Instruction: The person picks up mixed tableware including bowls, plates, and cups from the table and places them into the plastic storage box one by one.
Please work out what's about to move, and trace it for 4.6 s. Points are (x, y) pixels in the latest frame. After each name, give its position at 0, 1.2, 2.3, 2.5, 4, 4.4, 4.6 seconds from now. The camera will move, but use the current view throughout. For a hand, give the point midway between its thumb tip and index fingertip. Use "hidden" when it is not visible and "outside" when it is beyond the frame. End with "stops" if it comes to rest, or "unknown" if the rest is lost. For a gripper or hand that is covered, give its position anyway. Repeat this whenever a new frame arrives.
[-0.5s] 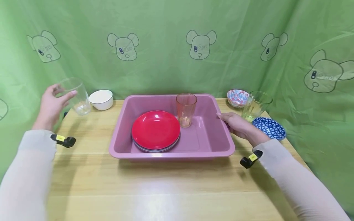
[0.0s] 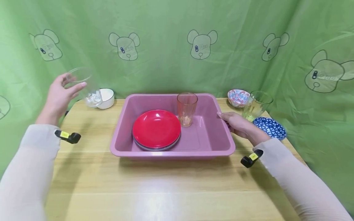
clear colorless tumbler: (87, 87) (118, 77) (147, 76) (152, 76) (177, 77) (182, 77) (185, 80)
left hand: (87, 79) (121, 67) (152, 63) (157, 63) (182, 64) (187, 64) (190, 67)
right hand: (224, 117) (224, 116) (206, 82) (200, 79) (193, 63) (198, 64) (201, 67)

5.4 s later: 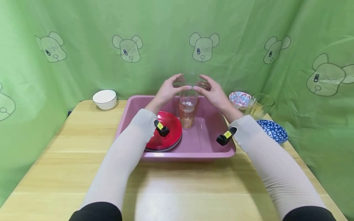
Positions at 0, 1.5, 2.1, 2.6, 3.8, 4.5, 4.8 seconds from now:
clear colorless tumbler: (189, 94) (189, 101) stops
left hand: (195, 81) (195, 90) (194, 90) (185, 89) (141, 95) (138, 108) (138, 109)
right hand: (205, 81) (205, 91) (205, 91) (209, 89) (233, 92) (245, 93) (250, 94)

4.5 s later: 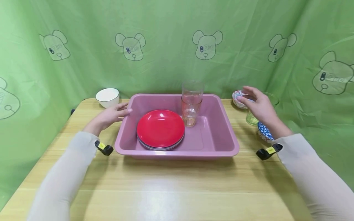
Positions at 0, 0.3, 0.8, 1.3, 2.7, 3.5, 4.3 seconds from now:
green transparent tumbler: (258, 112) (258, 112) (258, 112) (258, 112) (257, 109) (255, 109) (245, 109)
right hand: (249, 92) (254, 92) (267, 95) (277, 94) (269, 101) (266, 103) (257, 102)

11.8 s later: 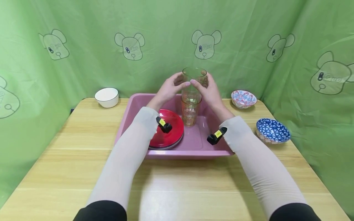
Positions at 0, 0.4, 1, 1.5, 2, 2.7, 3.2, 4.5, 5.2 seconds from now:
left hand: (195, 78) (196, 78) (196, 78) (192, 78) (179, 80) (153, 84) (140, 89) (138, 113) (139, 113)
right hand: (205, 76) (205, 78) (204, 78) (213, 77) (221, 78) (234, 82) (243, 86) (263, 100) (273, 109)

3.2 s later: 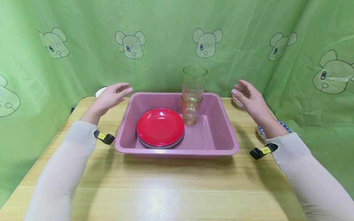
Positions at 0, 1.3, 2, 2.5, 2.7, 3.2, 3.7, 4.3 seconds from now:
left hand: (140, 88) (139, 112) stops
right hand: (244, 85) (265, 99) (275, 109) (284, 114) (287, 115) (291, 119) (292, 122) (291, 125)

